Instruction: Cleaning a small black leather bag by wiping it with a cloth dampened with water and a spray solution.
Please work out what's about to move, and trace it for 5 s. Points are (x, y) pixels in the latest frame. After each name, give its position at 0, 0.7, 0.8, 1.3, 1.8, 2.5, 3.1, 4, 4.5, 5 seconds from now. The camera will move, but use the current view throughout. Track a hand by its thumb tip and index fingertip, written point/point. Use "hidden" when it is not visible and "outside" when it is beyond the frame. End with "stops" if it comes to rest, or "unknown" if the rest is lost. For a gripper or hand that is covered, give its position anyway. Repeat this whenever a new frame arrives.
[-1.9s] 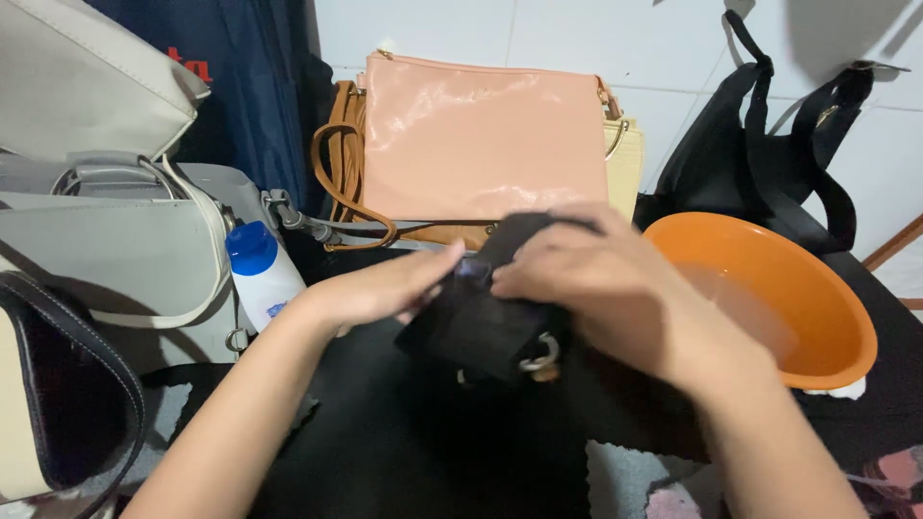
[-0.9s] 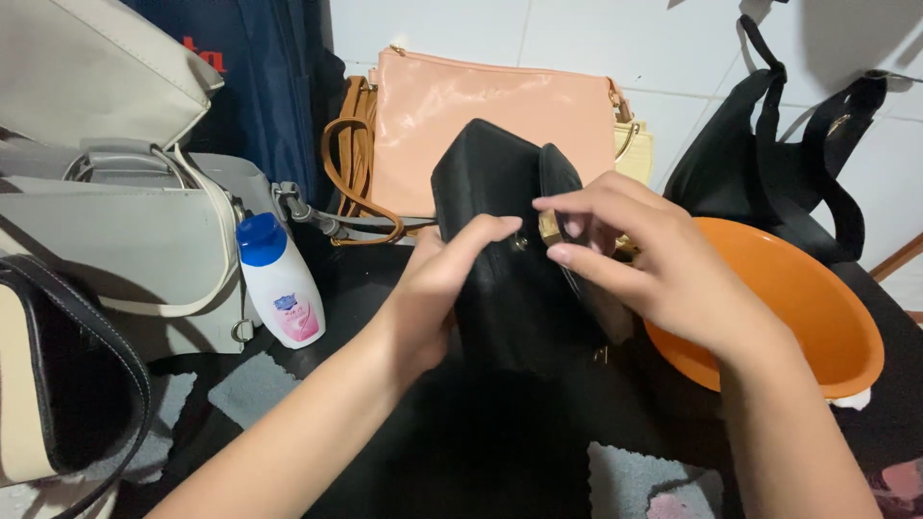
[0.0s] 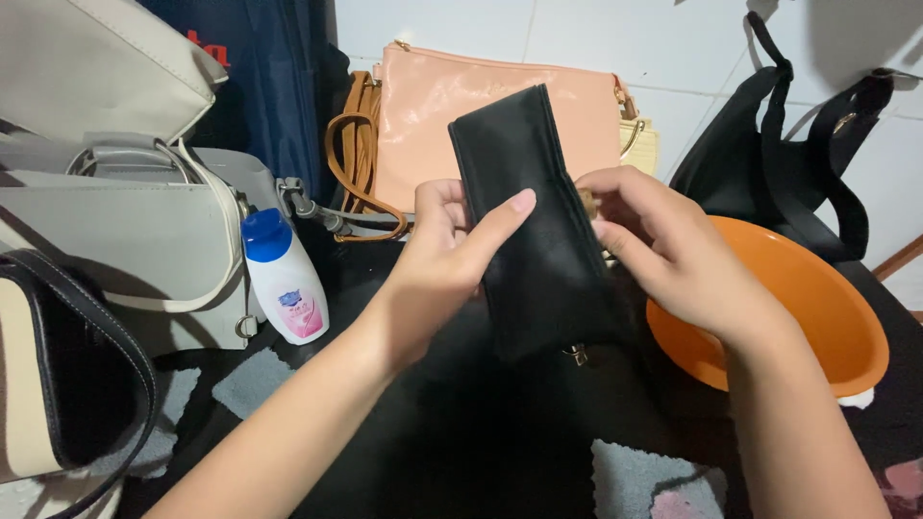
small black quilted handbag: (537, 231) (520, 174) (531, 175) (532, 175) (526, 172) (529, 175) (525, 176) (495, 256) (553, 223) (572, 323)
left hand: (520, 195)/(486, 192) (549, 261)/(488, 149) (556, 263)/(490, 138) (559, 265)/(477, 138) (547, 259)/(460, 133) (557, 263)/(467, 138) (538, 254)/(462, 142) (453, 269)/(486, 264) (505, 286)/(512, 249) (514, 294)/(508, 230)
right hand: (596, 224)/(569, 196) (564, 242)/(563, 194) (550, 251)/(570, 205) (565, 244)/(595, 218) (590, 244)/(615, 225) (567, 246)/(598, 226) (576, 239)/(598, 217) (580, 225)/(557, 214) (658, 176)/(709, 90) (657, 181)/(682, 158)

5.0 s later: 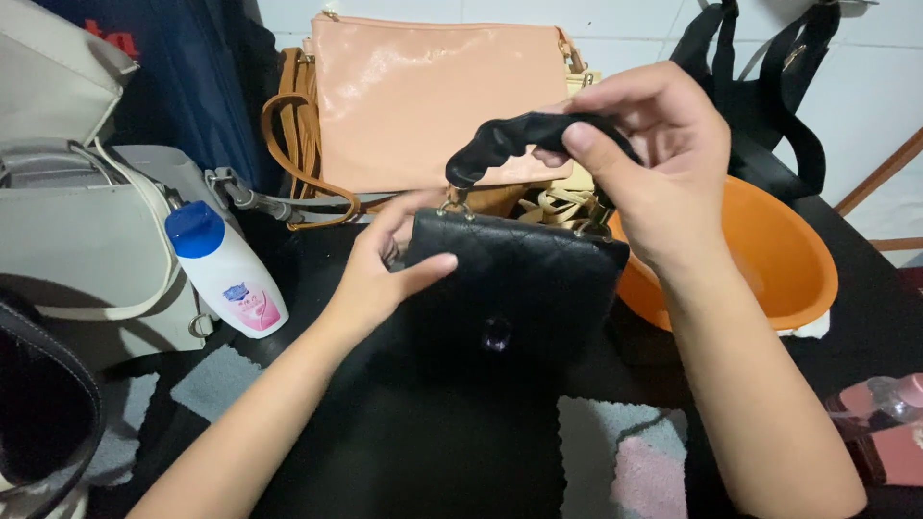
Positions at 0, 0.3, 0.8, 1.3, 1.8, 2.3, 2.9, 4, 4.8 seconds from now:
small black quilted handbag: (508, 285) (469, 269) (433, 242) (434, 242) (434, 243) (431, 237) (430, 237) (430, 238) (396, 205)
grey and pink cleaning cloth: (622, 460) (622, 460) (622, 460) (584, 425) (555, 351) (547, 320) (543, 315) (454, 423) (514, 346)
left hand: (454, 263)/(445, 199) (415, 222)/(419, 211) (368, 208)/(374, 204) (367, 207)/(378, 192) (364, 204)/(378, 195) (354, 194)/(375, 194) (352, 200)/(371, 205) (353, 207)/(369, 210) (291, 199)/(321, 184)
right hand: (568, 130)/(587, 103) (531, 154)/(537, 117) outside/(566, 440) (565, 496)/(534, 412) (531, 400)/(520, 348) (519, 371)/(508, 316) (529, 339)/(524, 289) (470, 467)/(432, 393) (505, 378)/(496, 311)

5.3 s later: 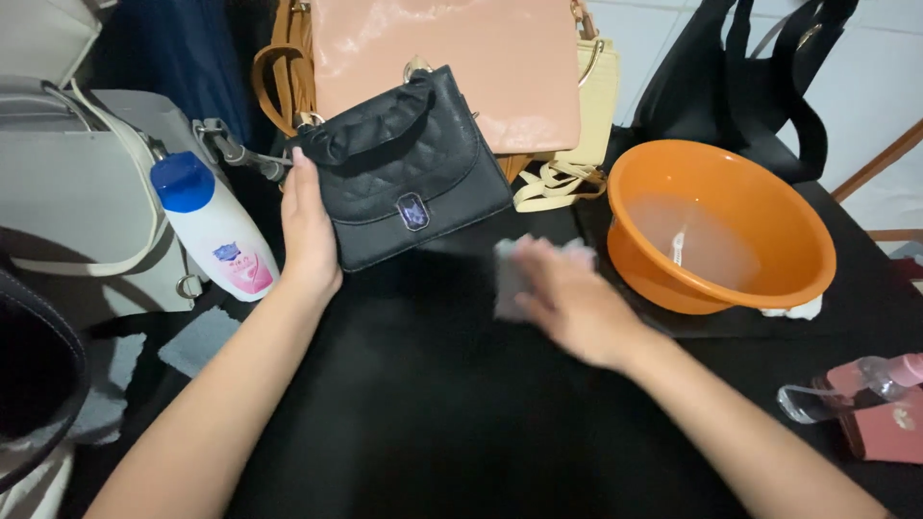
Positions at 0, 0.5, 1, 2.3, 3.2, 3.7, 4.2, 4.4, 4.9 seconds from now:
small black quilted handbag: (404, 170) (420, 191) (388, 159) (389, 116) (389, 106) (385, 112) (387, 111) (393, 134) (393, 162)
grey and pink cleaning cloth: (537, 278) (421, 436) (487, 296) (457, 259) (460, 232) (354, 316) (400, 277) (282, 471) (478, 295)
left hand: (297, 155)/(327, 149) (326, 153)/(353, 165) (271, 158)/(308, 158) (248, 142)/(283, 126) (231, 125)/(261, 114) (221, 108)/(255, 102) (226, 110)/(257, 100) (241, 124)/(293, 111) (267, 142)/(308, 132)
right hand: (516, 305)/(514, 248) (444, 495)/(388, 435) (466, 330)/(464, 282) (433, 280)/(429, 235) (436, 243)/(439, 217) (346, 358)/(335, 315) (373, 320)/(368, 281) outside/(234, 494) (464, 343)/(445, 274)

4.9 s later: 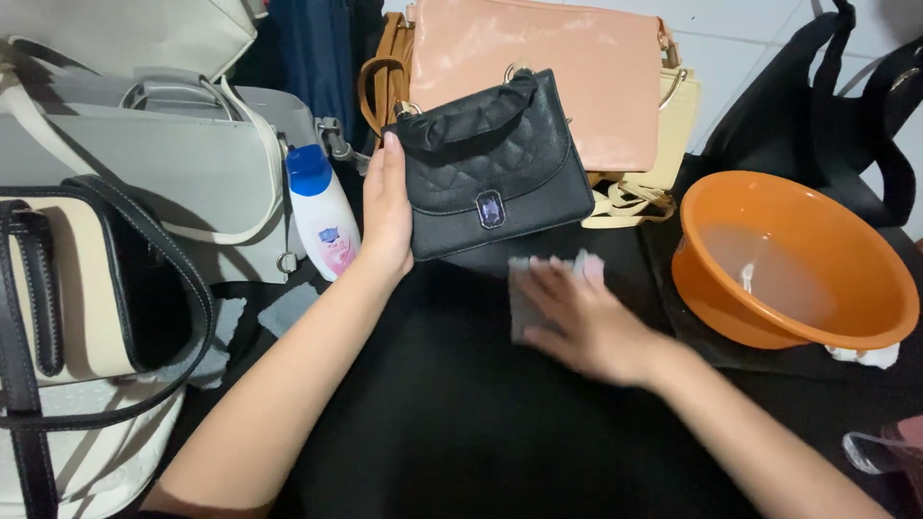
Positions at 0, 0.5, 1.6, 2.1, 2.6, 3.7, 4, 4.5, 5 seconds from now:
small black quilted handbag: (487, 166) (493, 195) (505, 222) (503, 224) (498, 224) (510, 235) (502, 237) (522, 236) (551, 302)
grey and pink cleaning cloth: (549, 296) (597, 382) (414, 506) (414, 435) (610, 351) outside (758, 493) (779, 412) (779, 412)
left hand: (388, 139)/(414, 133) (410, 155)/(427, 172) (440, 176)/(444, 191) (436, 177)/(442, 188) (427, 171)/(438, 187) (478, 212)/(468, 178) (478, 226)/(463, 183) (501, 191)/(497, 169) (533, 190)/(531, 222)
right hand: (533, 339)/(519, 273) (604, 407)/(568, 349) outside/(370, 497) (400, 473)/(395, 457) (577, 367)/(582, 325) outside (765, 468)/(732, 401) (692, 387)/(692, 325) (608, 334)/(610, 255)

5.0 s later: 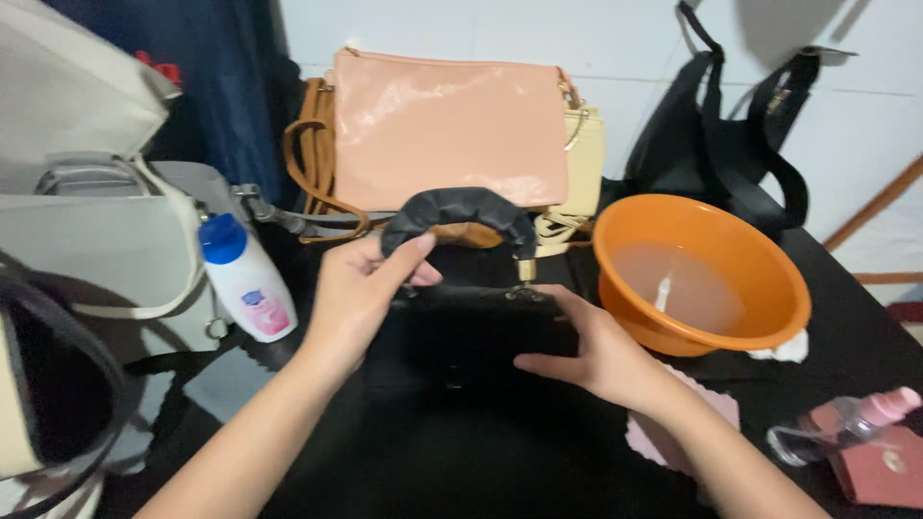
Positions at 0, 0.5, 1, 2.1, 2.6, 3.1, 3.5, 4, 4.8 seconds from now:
small black quilted handbag: (461, 339) (448, 340) (443, 341) (437, 320) (413, 307) (449, 329) (448, 326) (418, 310) (416, 308)
clear spray bottle with pink nozzle: (836, 428) (836, 428) (836, 428) (751, 407) (566, 337) (569, 312) (569, 313) (570, 329) (558, 372)
left hand: (430, 237)/(434, 265) (422, 373)/(380, 288) (415, 392)/(391, 305) (423, 371)/(373, 316) (404, 348)/(357, 297) (417, 380)/(388, 318) (416, 377)/(386, 314) (399, 352)/(360, 297) (394, 350)/(359, 299)
right hand: (518, 363)/(517, 287) (532, 348)/(519, 300) (525, 358)/(533, 269) (739, 406)/(817, 308) (536, 329)/(541, 247) (544, 323)/(542, 269) (550, 326)/(547, 274) (548, 332)/(547, 296) (533, 363)/(527, 334)

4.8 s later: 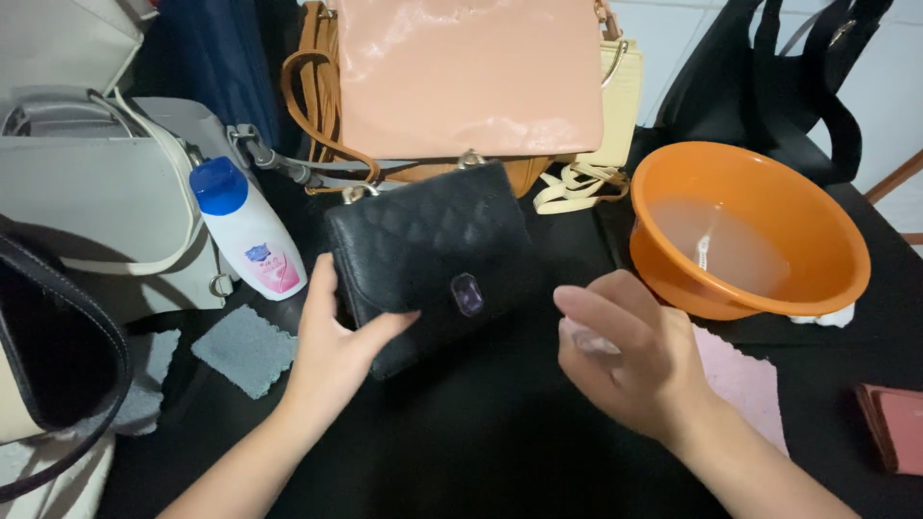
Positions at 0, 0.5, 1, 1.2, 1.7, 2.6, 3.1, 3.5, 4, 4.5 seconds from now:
small black quilted handbag: (436, 264) (458, 272) (459, 276) (460, 278) (459, 284) (437, 320) (413, 314) (424, 321) (429, 323) (427, 288)
clear spray bottle with pink nozzle: (594, 336) (614, 306) (629, 284) (605, 283) (589, 286) (592, 286) (643, 302) (689, 303) (637, 349) (637, 356)
left hand: (412, 310)/(372, 254) (432, 324)/(393, 257) (432, 335)/(334, 218) (407, 356)/(441, 272) (415, 325)/(434, 293) (309, 276)/(308, 292) (267, 244)/(259, 291) (270, 252)/(261, 303) (272, 256)/(277, 299) (227, 236)/(253, 269)
right hand: (569, 326)/(570, 295) (580, 309)/(606, 259) (591, 299)/(619, 234) (573, 295)/(597, 230) (559, 302)/(577, 237) (561, 298)/(583, 235) (602, 293)/(626, 268) (632, 287)/(694, 255) (590, 337)/(636, 327) (585, 343)/(620, 345)

